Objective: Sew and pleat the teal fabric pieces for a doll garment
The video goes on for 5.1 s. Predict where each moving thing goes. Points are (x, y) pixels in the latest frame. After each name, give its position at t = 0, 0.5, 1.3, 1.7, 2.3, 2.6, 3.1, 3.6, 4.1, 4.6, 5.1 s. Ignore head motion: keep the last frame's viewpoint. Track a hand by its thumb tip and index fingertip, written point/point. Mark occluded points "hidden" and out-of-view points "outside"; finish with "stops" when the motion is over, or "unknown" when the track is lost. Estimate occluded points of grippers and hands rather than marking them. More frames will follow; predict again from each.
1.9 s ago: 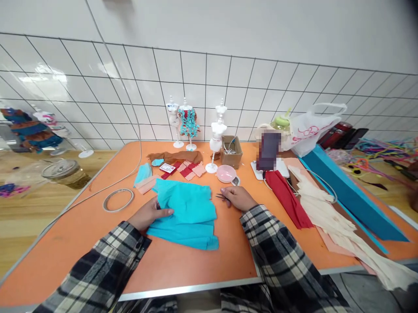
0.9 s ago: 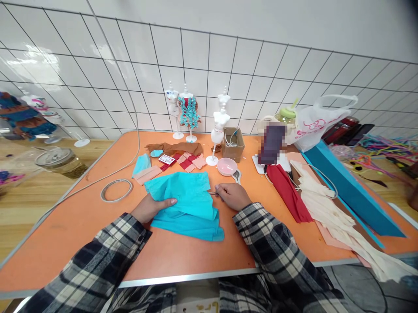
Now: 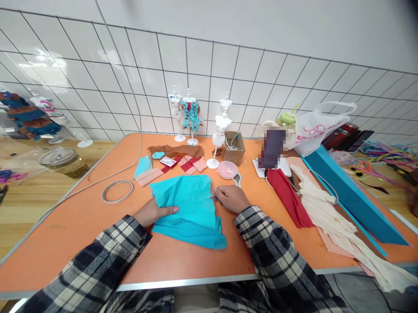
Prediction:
small metal thread snips: (216, 197) (214, 196) (212, 199) (212, 200) (213, 201) (213, 201) (213, 200) (208, 200) (213, 201) (210, 198) (206, 202)
right hand: (214, 189)/(217, 201) (213, 189)/(214, 202) (208, 193)/(217, 209) (208, 194)/(219, 204) (208, 194)/(217, 207) (206, 195)/(217, 207) (208, 192)/(217, 208) (203, 194)/(214, 209) (211, 192)/(214, 209) (211, 190)/(215, 205) (205, 194)/(212, 207)

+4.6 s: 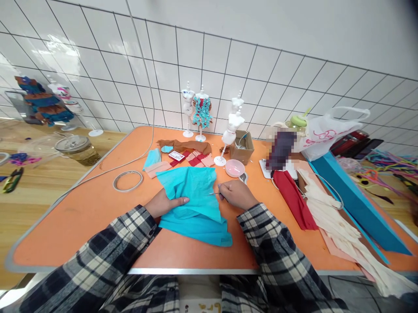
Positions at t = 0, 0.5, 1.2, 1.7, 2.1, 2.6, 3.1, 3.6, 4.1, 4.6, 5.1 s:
small metal thread snips: (217, 194) (212, 197) (212, 196) (210, 196) (205, 196) stops
right hand: (219, 186)/(222, 201) (212, 190)/(218, 202) (209, 188)/(211, 200) (207, 188)/(211, 202) (201, 191)/(205, 204) (201, 191)/(205, 203) (201, 190)/(208, 204) (202, 191)/(210, 205) (204, 189)/(206, 201) (202, 190)/(206, 203) (201, 191)/(205, 201)

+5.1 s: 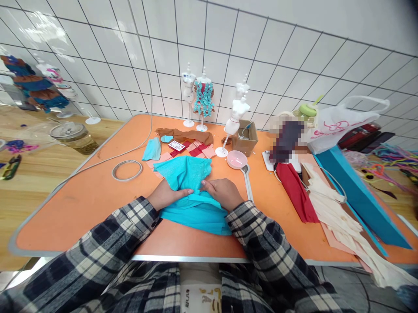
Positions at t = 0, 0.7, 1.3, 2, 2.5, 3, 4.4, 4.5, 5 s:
large teal fabric piece: (192, 197) (191, 196) (185, 191) (186, 193) (187, 193) (188, 195) stops
small metal thread snips: (204, 190) (204, 189) (197, 191) (198, 183) (201, 184) (201, 185) stops
left hand: (194, 190)/(190, 171) (195, 189)/(190, 171) (188, 178)/(179, 160) (188, 179)/(180, 164) (188, 179)/(180, 164) (190, 184)/(182, 166) (191, 188)/(184, 166) (191, 188)/(183, 166) (193, 190)/(186, 170)
right hand: (202, 182)/(205, 192) (203, 181)/(207, 191) (192, 190)/(199, 196) (198, 181)/(196, 188) (205, 180)/(206, 186) (204, 179)/(206, 186) (200, 181)/(204, 187) (200, 181)/(204, 188) (197, 183)/(203, 187)

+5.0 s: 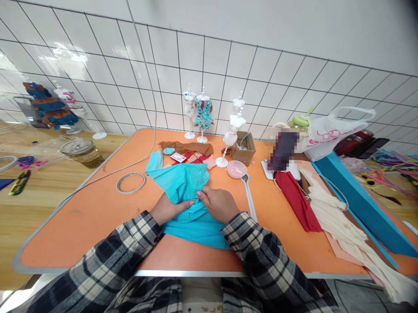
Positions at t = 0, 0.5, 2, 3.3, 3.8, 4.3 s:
left hand: (195, 201)/(188, 180) (194, 199)/(188, 177) (196, 204)/(195, 182) (183, 196)/(186, 181) (186, 197)/(185, 178) (188, 199)/(187, 180)

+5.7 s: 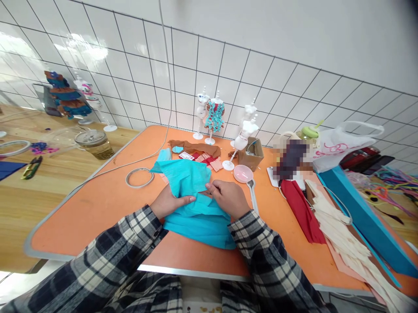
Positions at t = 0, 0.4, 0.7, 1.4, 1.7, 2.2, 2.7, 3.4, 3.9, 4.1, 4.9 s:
left hand: (197, 197)/(193, 174) (197, 199)/(194, 175) (198, 200)/(194, 175) (198, 199)/(195, 175) (197, 193)/(190, 171) (195, 192)/(186, 167) (196, 193)/(188, 165) (196, 194)/(179, 163) stops

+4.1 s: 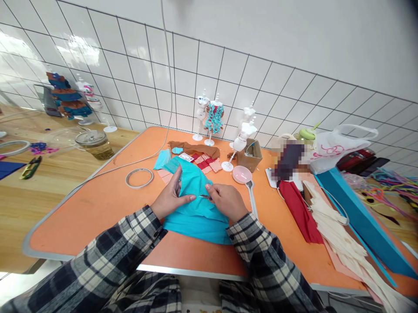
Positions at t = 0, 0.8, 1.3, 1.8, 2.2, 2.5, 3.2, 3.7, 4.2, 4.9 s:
left hand: (196, 195)/(179, 164) (195, 195)/(181, 166) (198, 197)/(184, 168) (198, 196)/(184, 167) (198, 198)/(188, 171) (199, 198)/(192, 172) (194, 194)/(197, 180) (194, 194)/(195, 179) (194, 195)/(194, 178) (197, 196)/(196, 183)
right hand: (207, 185)/(212, 200) (203, 185)/(211, 197) (203, 185)/(209, 198) (207, 184)/(212, 198) (203, 185)/(209, 199) (201, 186)/(209, 198) (203, 183)/(209, 196) (201, 179)/(209, 193) (202, 181)/(208, 194) (198, 183)/(203, 195)

